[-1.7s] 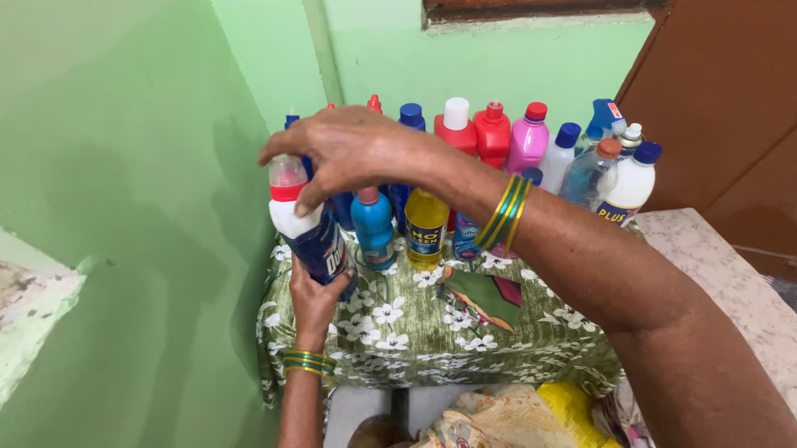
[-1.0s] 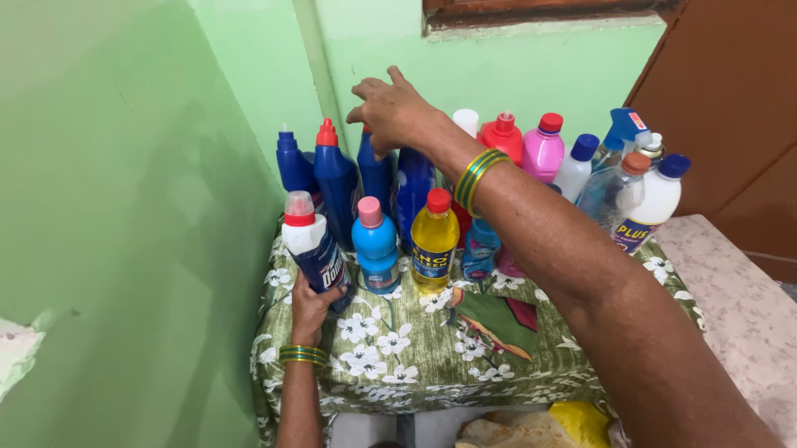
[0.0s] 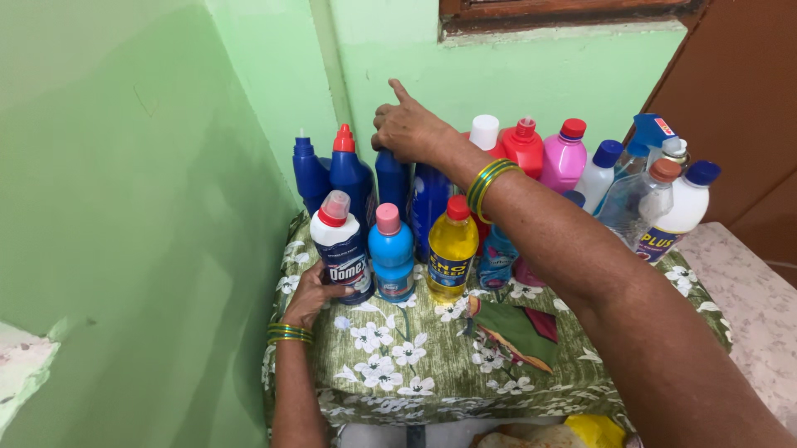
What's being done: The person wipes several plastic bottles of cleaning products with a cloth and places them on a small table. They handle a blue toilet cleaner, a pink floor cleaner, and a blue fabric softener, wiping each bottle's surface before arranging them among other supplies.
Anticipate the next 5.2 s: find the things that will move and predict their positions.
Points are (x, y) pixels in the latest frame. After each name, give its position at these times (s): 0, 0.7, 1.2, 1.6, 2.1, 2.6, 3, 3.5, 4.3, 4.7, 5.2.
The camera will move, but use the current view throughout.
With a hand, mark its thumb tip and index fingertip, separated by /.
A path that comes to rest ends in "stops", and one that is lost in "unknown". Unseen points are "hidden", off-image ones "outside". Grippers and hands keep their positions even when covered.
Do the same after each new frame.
multicoloured wiping cloth: (516, 331) (516, 331) (516, 331) (516, 331) (516, 331) (516, 331) (516, 331) (516, 331) (504, 321) (485, 315) (512, 305)
left hand: (351, 292)/(347, 257) (348, 292)/(346, 262) (345, 291)/(339, 256) (298, 270)/(290, 235) (306, 196)/(296, 170) (301, 199)/(290, 175) (298, 195)/(286, 171) (384, 235)/(380, 211) (465, 321)/(469, 309) (459, 327)/(460, 316) (471, 338)/(469, 323)
right hand: (395, 146)/(385, 149) (392, 144)/(380, 152) (393, 142)/(380, 148) (377, 137)/(375, 126) (380, 124)/(379, 131) (374, 144)/(372, 137) (379, 90)/(371, 84) (514, 188)/(457, 175) (498, 325)/(491, 299) (485, 334)/(483, 301) (515, 322)/(512, 299)

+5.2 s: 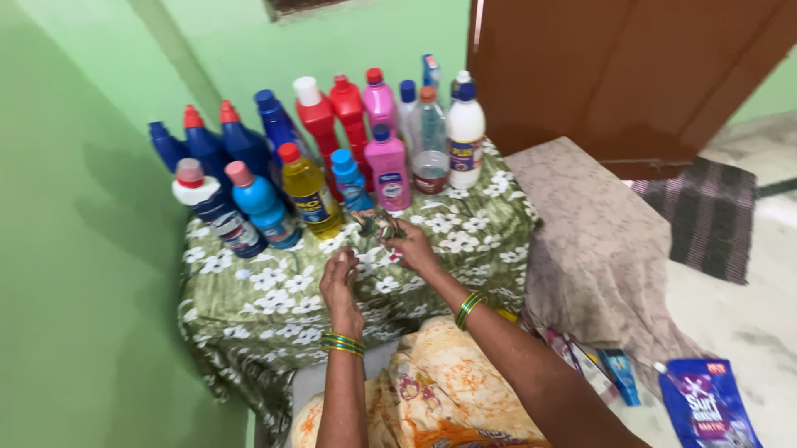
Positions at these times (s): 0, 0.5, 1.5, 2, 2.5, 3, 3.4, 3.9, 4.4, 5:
multicoloured wiping cloth: (380, 228) (462, 242) (657, 427) (607, 375) (599, 360) (582, 379) (598, 401) (609, 375) (489, 313) (375, 334)
pink Mopz floor cleaner bottle: (577, 361) (577, 361) (577, 361) (577, 361) (579, 350) (568, 361) (579, 385) (575, 357) (441, 295) (364, 315)
left hand: (342, 257)/(345, 249) (416, 252)/(419, 243) (581, 344)/(582, 333) (543, 338)/(544, 328) (536, 344)/(539, 338) (534, 349)/(536, 342) (535, 346)/(535, 337) (536, 339)/(528, 318) (473, 358)/(446, 316) (380, 376)/(358, 337)
right hand: (385, 241)/(382, 225) (477, 243)/(466, 234) (654, 416)/(652, 415) (608, 375)/(605, 356) (591, 363)/(583, 353) (567, 359)/(564, 350) (545, 370)/(544, 362) (561, 363)/(555, 359) (471, 337)/(467, 317) (375, 389)/(390, 277)

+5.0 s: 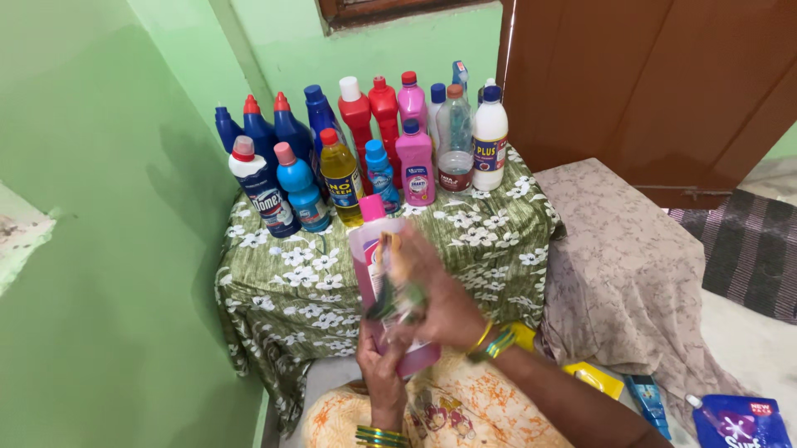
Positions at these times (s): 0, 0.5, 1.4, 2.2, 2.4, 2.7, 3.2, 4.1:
multicoloured wiping cloth: (398, 281) (433, 266) (604, 276) (486, 257) (473, 278) (444, 332) (431, 370) (484, 229)
pink Mopz floor cleaner bottle: (390, 289) (423, 311) (536, 376) (466, 342) (445, 334) (405, 321) (396, 319) (476, 365)
left hand: (400, 337)/(383, 306) (426, 363)/(409, 322) (501, 387)/(527, 350) (471, 381)/(460, 330) (449, 366)/(441, 331) (413, 361)/(402, 329) (410, 365)/(393, 329) (450, 393)/(470, 347)
right hand: (395, 329)/(413, 234) (423, 296)/(425, 253) (582, 301)/(562, 262) (479, 267)/(468, 247) (465, 288)/(458, 270) (438, 339)/(439, 325) (423, 393)/(424, 336) (503, 249)/(448, 226)

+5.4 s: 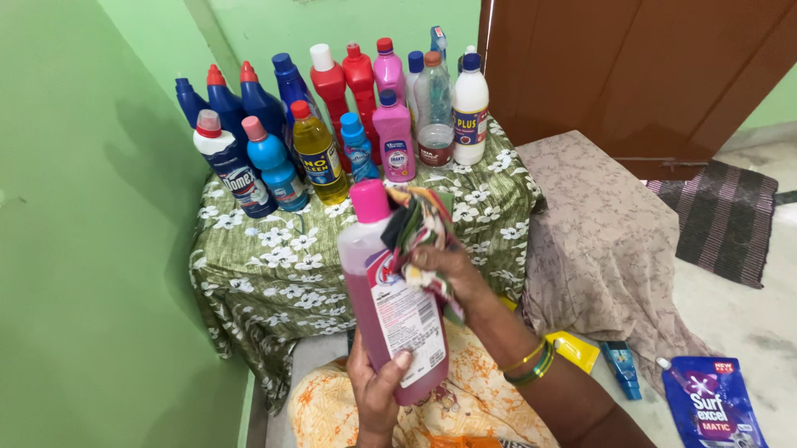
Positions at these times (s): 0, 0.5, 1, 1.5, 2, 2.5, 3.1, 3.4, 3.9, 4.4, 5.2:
multicoloured wiping cloth: (422, 239) (409, 338) (416, 310) (449, 230) (446, 205) (421, 271) (429, 331) (469, 259) (475, 245) (418, 202) (402, 325)
pink Mopz floor cleaner bottle: (394, 301) (361, 285) (407, 297) (445, 334) (435, 324) (387, 303) (377, 296) (420, 322) (448, 361) (416, 293) (355, 293)
left hand: (403, 357)/(391, 311) (373, 342)/(361, 301) (421, 358)/(402, 307) (436, 372)/(436, 319) (418, 359)/(430, 317) (390, 341)/(376, 309) (379, 343)/(367, 315) (409, 362)/(406, 323) (404, 359)/(447, 338) (438, 336)/(402, 292) (364, 344)/(347, 306)
right hand: (414, 255)/(406, 227) (399, 353)/(414, 291) (413, 340)/(404, 278) (441, 230)/(433, 191) (488, 241)/(408, 209) (418, 297)/(397, 279) (423, 341)/(418, 304) (462, 284)/(463, 245) (483, 283)/(426, 236) (412, 209)/(409, 180) (389, 339)/(391, 307)

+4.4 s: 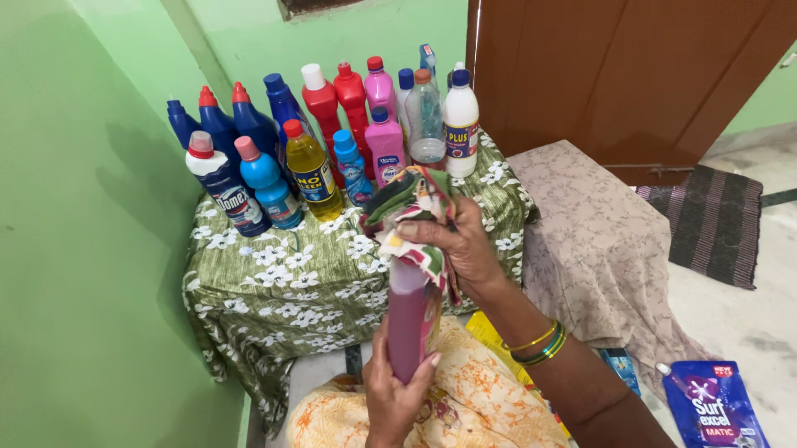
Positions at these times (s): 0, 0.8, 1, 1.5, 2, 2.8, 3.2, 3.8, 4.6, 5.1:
multicoloured wiping cloth: (411, 221) (400, 344) (386, 380) (390, 279) (423, 243) (396, 235) (386, 341) (393, 299) (481, 251) (417, 266)
pink Mopz floor cleaner bottle: (412, 311) (351, 314) (351, 306) (406, 345) (429, 364) (398, 328) (327, 319) (386, 336) (461, 354) (423, 353)
left hand: (436, 354)/(398, 311) (362, 366)/(343, 327) (341, 370)/(343, 328) (420, 385)/(388, 328) (394, 403)/(428, 356) (414, 370)/(386, 330) (358, 371)/(332, 333) (396, 383)/(377, 333) (439, 370)/(440, 326) (434, 376)/(415, 333)
right hand: (405, 230)/(401, 201) (387, 359)/(387, 326) (381, 414)/(377, 349) (380, 309)/(388, 238) (455, 264)/(384, 263) (394, 249)/(385, 229) (373, 351)/(374, 310) (384, 314)/(390, 253) (471, 267)/(458, 239) (411, 279)/(410, 255)

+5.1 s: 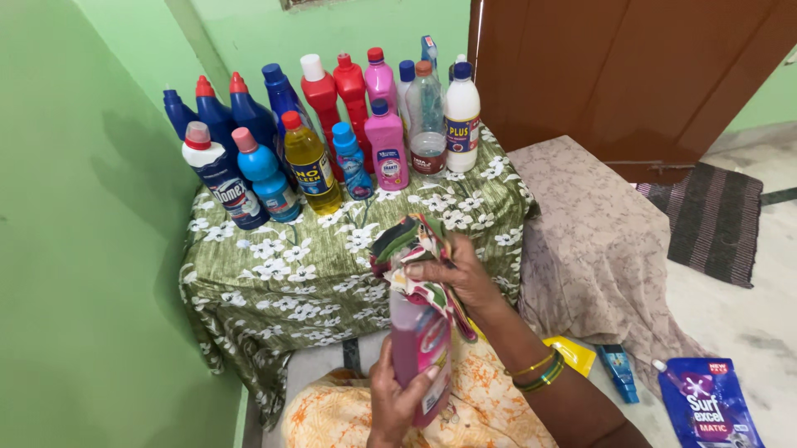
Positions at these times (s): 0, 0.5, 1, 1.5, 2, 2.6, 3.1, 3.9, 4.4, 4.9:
multicoloured wiping cloth: (417, 259) (396, 321) (393, 310) (404, 227) (408, 218) (411, 221) (387, 167) (376, 160) (430, 174) (431, 180)
pink Mopz floor cleaner bottle: (422, 346) (358, 323) (338, 261) (373, 194) (379, 187) (376, 203) (338, 211) (332, 211) (358, 191) (358, 174)
small light blue fabric softener bottle: (351, 162) (351, 162) (351, 162) (351, 162) (351, 162) (351, 162) (351, 162) (368, 180) (420, 196) (419, 202)
left hand: (433, 368)/(415, 326) (373, 358)/(354, 322) (345, 295)/(327, 263) (374, 217)/(366, 194) (376, 210)/(369, 185) (381, 229)/(370, 210) (348, 235)/(339, 220) (344, 236)/(332, 218) (360, 218)/(351, 203) (366, 202)/(354, 187)
right hand: (412, 272)/(410, 248) (383, 329)/(378, 312) (380, 312)/(375, 264) (395, 226)/(398, 190) (398, 216)/(404, 181) (404, 218)/(404, 195) (376, 161)/(378, 136) (359, 159)/(357, 139) (423, 177)/(412, 140) (427, 191)/(414, 148)

